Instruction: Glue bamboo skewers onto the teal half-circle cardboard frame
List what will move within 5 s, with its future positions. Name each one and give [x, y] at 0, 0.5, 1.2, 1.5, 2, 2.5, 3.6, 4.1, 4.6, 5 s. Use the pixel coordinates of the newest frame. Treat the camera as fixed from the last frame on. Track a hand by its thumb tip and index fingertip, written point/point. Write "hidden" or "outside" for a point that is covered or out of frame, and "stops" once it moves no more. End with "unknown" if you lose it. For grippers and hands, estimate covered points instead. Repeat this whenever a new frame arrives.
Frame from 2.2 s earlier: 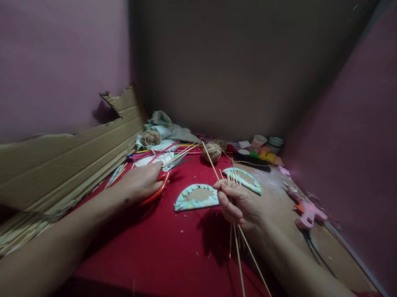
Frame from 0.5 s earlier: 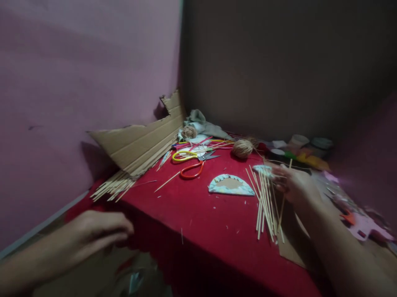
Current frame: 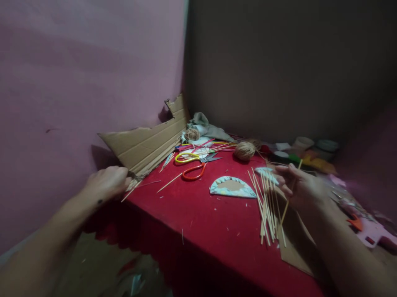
short bamboo skewer: [291, 194] [283, 199] [278, 180] [274, 178] [276, 176] [275, 171] [277, 170] [273, 171] [259, 171] [260, 171]
long bamboo skewer: hidden hidden hidden hidden [248, 89] [286, 114] [296, 135] [296, 126] [282, 118] [284, 116]
left hand: [129, 178]/[124, 183] [159, 152]/[158, 154] [207, 152]/[204, 151] [208, 154]/[206, 151] [226, 145]/[225, 147] [259, 180]/[256, 182] [227, 144]/[228, 149] [253, 156]/[258, 155] [264, 175]/[256, 183] [265, 177]/[258, 183]
right hand: [286, 165]/[278, 168] [285, 164]/[276, 167] [273, 168]/[257, 168] [263, 173]/[251, 174] [263, 172]/[250, 170] [257, 175]/[242, 167] [261, 170]/[246, 167] [257, 173]/[242, 180] [240, 185]/[234, 191] [240, 187]/[240, 198]

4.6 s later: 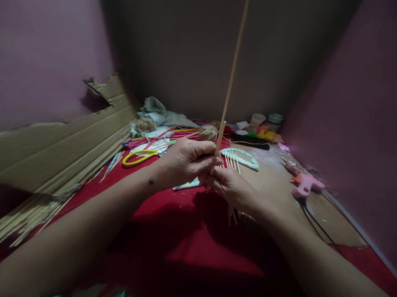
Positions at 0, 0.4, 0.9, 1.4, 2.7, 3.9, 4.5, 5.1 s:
scissors with red and yellow handles: [146, 156] [146, 156] [146, 156] [146, 156] hidden [180, 158] [182, 162] [176, 166]
short bamboo skewer: [216, 157] [217, 156] [216, 160] [221, 185] [238, 201] [244, 194] [238, 195] [233, 196]
long bamboo skewer: [230, 91] [232, 89] [226, 113] [221, 146] [229, 183] [229, 165] [222, 169] [217, 172]
left hand: [221, 160]/[214, 170] [221, 162]/[216, 171] [227, 147]/[219, 158] [232, 142]/[219, 156] unknown
right hand: [199, 176]/[195, 184] [201, 178]/[203, 190] [201, 180]/[207, 188] [213, 167]/[204, 178] [216, 161]/[212, 158] [222, 156]/[217, 155] [219, 164]/[216, 164] [214, 170]/[204, 170]

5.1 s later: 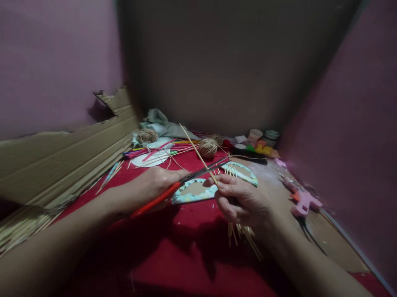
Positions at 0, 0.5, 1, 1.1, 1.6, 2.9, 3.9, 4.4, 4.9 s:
scissors with red and yellow handles: [180, 181] [176, 183] [173, 179] [172, 179] [175, 183] [178, 189] [178, 191] [182, 194] [169, 182]
short bamboo skewer: [236, 214] [233, 219] [241, 199] [244, 193] hidden hidden hidden hidden hidden
long bamboo skewer: [220, 188] [217, 192] [217, 186] [216, 185] [210, 179] [217, 194] [221, 200] [225, 200] [240, 220]
right hand: [217, 187]/[206, 186] [211, 187]/[207, 185] [228, 167]/[224, 165] [229, 161]/[227, 161] [201, 178]/[200, 180] [204, 181]/[202, 186] [212, 186]/[206, 192] [213, 181]/[207, 188] [225, 175]/[221, 180]

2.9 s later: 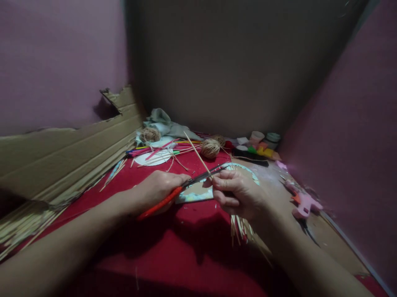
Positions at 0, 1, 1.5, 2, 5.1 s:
scissors with red and yellow handles: [182, 188] [182, 190] [186, 192] [173, 180] hidden
long bamboo skewer: [222, 193] [226, 199] [230, 200] [245, 220] [231, 222]
left hand: [181, 191]/[188, 190] [187, 198]/[196, 193] [179, 198]/[184, 197] [179, 184]/[180, 187] unknown
right hand: [209, 180]/[207, 185] [218, 185]/[211, 191] [218, 180]/[212, 187] [230, 175]/[225, 180] [226, 169]/[222, 173]

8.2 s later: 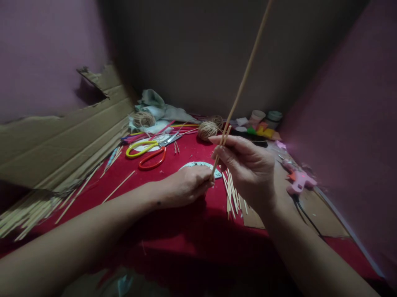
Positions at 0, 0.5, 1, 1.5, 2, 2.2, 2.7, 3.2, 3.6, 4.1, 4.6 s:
scissors with red and yellow handles: [152, 150] [152, 150] [152, 150] [152, 150] [152, 150] [152, 150] [152, 150] [152, 150] [152, 150] [152, 150] [162, 155]
long bamboo skewer: [221, 153] [221, 155] [220, 159] [216, 157] [215, 156] [213, 159] [212, 162] [216, 167] [231, 207] [235, 215] [244, 213]
long bamboo skewer: [239, 92] [246, 85] [233, 122] [230, 102] [224, 111] [223, 111] [226, 93] [224, 124] [227, 182] [230, 191] [236, 187]
left hand: [211, 184]/[212, 189] [212, 186]/[210, 192] [209, 188]/[206, 192] [209, 186]/[206, 191] [207, 186]/[203, 191] [207, 187]/[204, 192] [208, 188]/[204, 193] [211, 210]/[206, 215] [166, 146]/[167, 149] [153, 154]/[151, 145] [165, 162]/[175, 151]
right hand: [217, 149]/[211, 141] [217, 152]/[215, 153] [220, 152]/[216, 151] [212, 157]/[213, 164] [216, 145]/[210, 132] [213, 139]/[211, 127] [211, 138]/[211, 137] [217, 132]/[216, 137] [220, 147]/[222, 148] [220, 159]/[225, 159] [222, 160]/[225, 163]

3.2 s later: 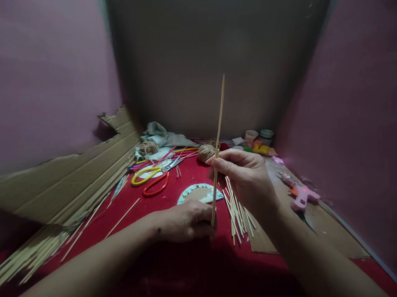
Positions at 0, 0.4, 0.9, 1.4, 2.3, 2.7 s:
scissors with red and yellow handles: [156, 177] [156, 177] [157, 176] [168, 181] [176, 196] [180, 204]
long bamboo skewer: [215, 188] [234, 228] [239, 237] [248, 234] [242, 242] [239, 242]
long bamboo skewer: [218, 150] [228, 203] [232, 211] [237, 207] [226, 215] [225, 215]
left hand: [216, 234]/[212, 240] [170, 171]/[171, 174] [158, 180]/[156, 171] [170, 187]/[178, 175] unknown
right hand: [211, 160]/[211, 163] [217, 169]/[220, 170] [219, 180]/[224, 179] [221, 181]/[225, 184] [212, 200]/[209, 202] [210, 197]/[208, 201]

